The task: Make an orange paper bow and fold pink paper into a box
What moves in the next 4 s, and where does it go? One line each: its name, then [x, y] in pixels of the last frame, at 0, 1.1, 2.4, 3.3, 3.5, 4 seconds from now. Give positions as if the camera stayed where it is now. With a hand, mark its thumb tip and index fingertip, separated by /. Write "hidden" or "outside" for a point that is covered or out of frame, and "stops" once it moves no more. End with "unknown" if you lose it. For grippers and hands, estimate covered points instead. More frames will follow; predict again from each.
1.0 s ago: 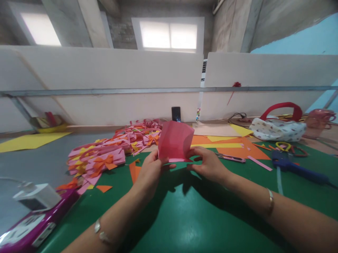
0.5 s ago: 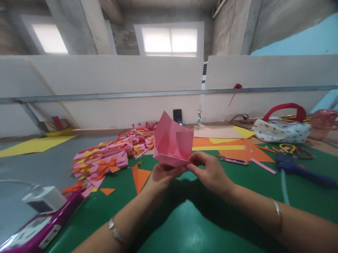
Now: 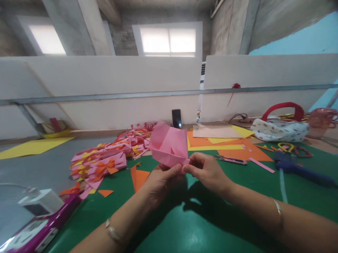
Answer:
pink folded paper: [170, 145] [176, 146] [177, 152] [184, 152] stops
left hand: [183, 166]/[183, 162] [187, 176]/[178, 156] [184, 174]/[188, 179] [182, 176]/[188, 172] [183, 175]/[186, 175] [183, 174]/[185, 174]
right hand: [183, 167]/[189, 170] [192, 166]/[195, 163] [193, 161]/[189, 152] [187, 175]/[182, 167] [189, 173]/[184, 169] [190, 175]/[187, 175]

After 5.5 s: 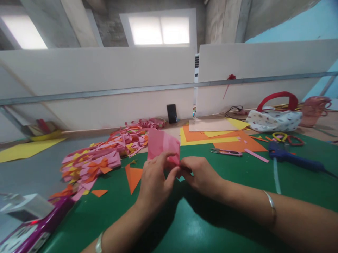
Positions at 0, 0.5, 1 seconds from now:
pink folded paper: [164, 148] [170, 157] [167, 158]
left hand: [177, 168]/[176, 156] [170, 171]/[175, 158] [176, 178]/[177, 181]
right hand: [180, 170]/[180, 175] [187, 174]/[184, 175] [190, 171]/[186, 174]

